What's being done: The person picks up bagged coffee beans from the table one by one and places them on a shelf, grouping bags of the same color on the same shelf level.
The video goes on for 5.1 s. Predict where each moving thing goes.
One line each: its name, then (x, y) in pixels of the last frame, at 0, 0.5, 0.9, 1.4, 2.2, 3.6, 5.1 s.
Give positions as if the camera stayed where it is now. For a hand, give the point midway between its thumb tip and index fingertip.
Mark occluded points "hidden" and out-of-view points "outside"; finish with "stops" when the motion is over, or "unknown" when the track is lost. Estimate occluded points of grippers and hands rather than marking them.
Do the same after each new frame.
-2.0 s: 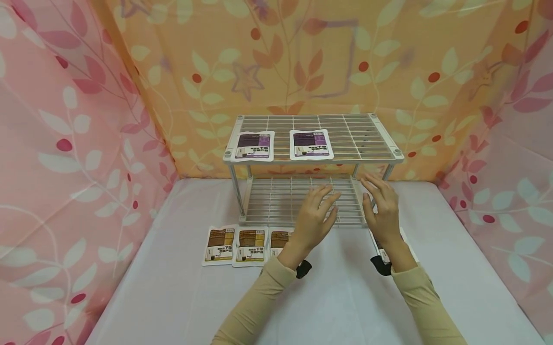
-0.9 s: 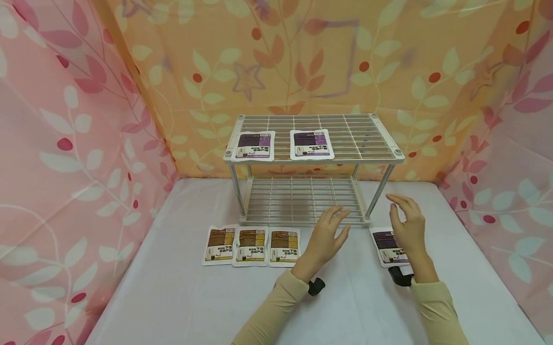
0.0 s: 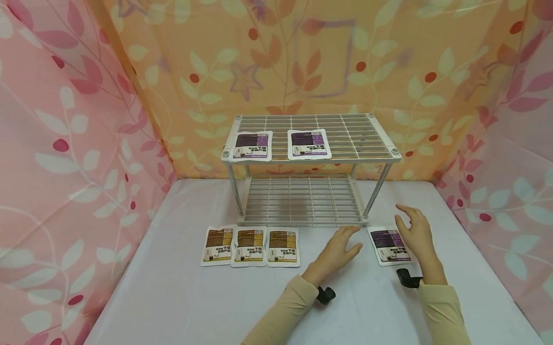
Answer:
purple and white coffee bag: (389, 245) (389, 245) (389, 245) (389, 245) (389, 244) (393, 233) (386, 206)
left hand: (361, 237) (370, 244) (374, 249) (376, 252) (382, 255) (388, 247) (372, 224)
right hand: (398, 212) (401, 220) (400, 227) (402, 233) (403, 242) (406, 233) (399, 209)

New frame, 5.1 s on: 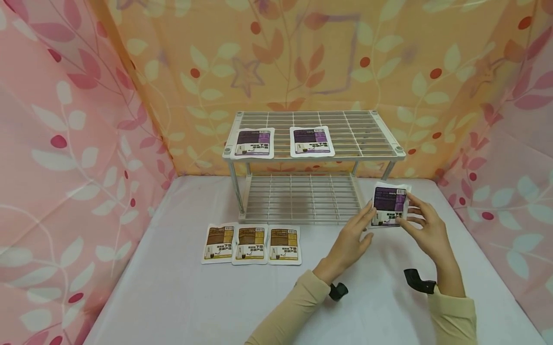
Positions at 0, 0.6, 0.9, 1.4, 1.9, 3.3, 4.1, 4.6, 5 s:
purple and white coffee bag: (390, 205) (387, 196) (386, 191) (380, 180) (377, 171) (372, 153) (371, 145) (369, 141) (367, 139)
left hand: (375, 222) (369, 214) (368, 209) (362, 199) (359, 189) (356, 175) (360, 163) (360, 158) (360, 157)
right hand: (403, 208) (399, 204) (398, 204) (395, 194) (391, 187) (388, 170) (390, 158) (388, 150) (387, 147)

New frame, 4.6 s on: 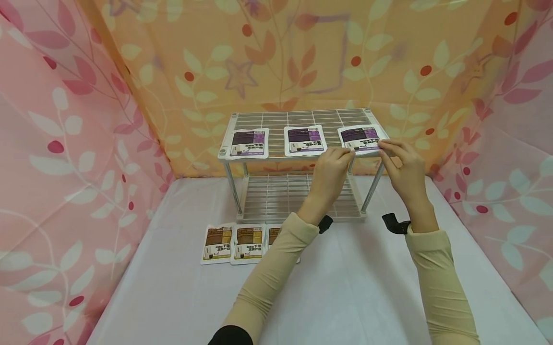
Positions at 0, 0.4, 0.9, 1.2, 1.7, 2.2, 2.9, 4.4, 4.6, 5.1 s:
left hand: (353, 156) (353, 155) (355, 154) (356, 156) (358, 164) (351, 173) (336, 186) (304, 210) (299, 215) (287, 224)
right hand: (380, 147) (379, 144) (377, 145) (376, 146) (375, 150) (371, 158) (364, 171) (321, 202) (316, 207) (306, 218)

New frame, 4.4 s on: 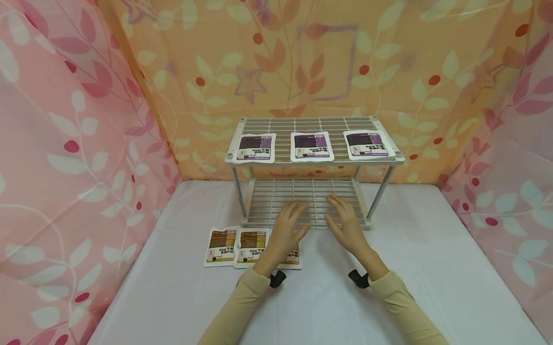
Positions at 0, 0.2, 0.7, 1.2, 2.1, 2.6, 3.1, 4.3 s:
left hand: (308, 215) (303, 220) (291, 229) (283, 236) (280, 244) (284, 245) (285, 244) (290, 244)
right hand: (326, 208) (320, 213) (311, 223) (305, 235) (299, 244) (298, 245) (298, 245) (305, 249)

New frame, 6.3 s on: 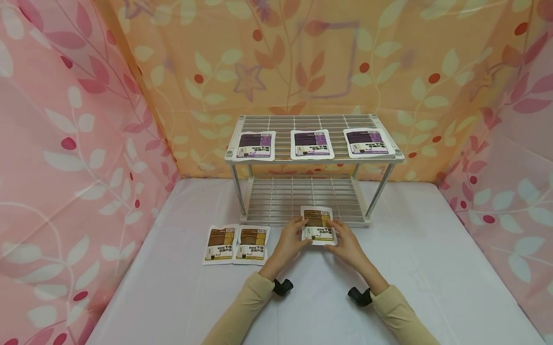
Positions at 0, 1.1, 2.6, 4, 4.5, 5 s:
yellow-brown and white coffee bag: (318, 225) (328, 219) (340, 210) (345, 207) stops
left hand: (309, 231) (318, 228) (331, 220) (336, 217) (328, 218) (318, 220)
right hand: (326, 235) (337, 230) (349, 219) (344, 217) (332, 219) (323, 222)

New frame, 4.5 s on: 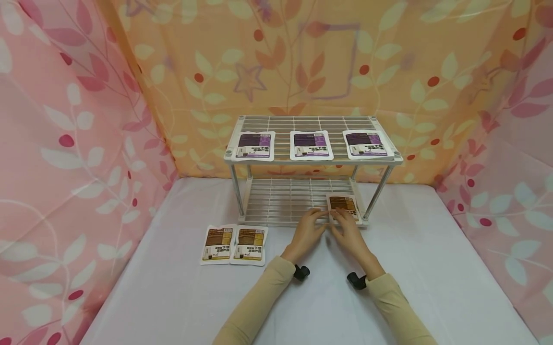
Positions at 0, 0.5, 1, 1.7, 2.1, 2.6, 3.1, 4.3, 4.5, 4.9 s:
yellow-brown and white coffee bag: (250, 245) (250, 245) (250, 245) (250, 245) (250, 245) (250, 245) (250, 245) (259, 247) (260, 247) (268, 247)
left hand: (327, 219) (316, 221) (309, 226) (294, 230) (284, 235) (270, 237) (257, 241) (263, 245) (264, 246) (267, 247)
right hand: (330, 220) (321, 223) (311, 228) (296, 233) (290, 236) (282, 239) (273, 243) (271, 247) (272, 248) (277, 249)

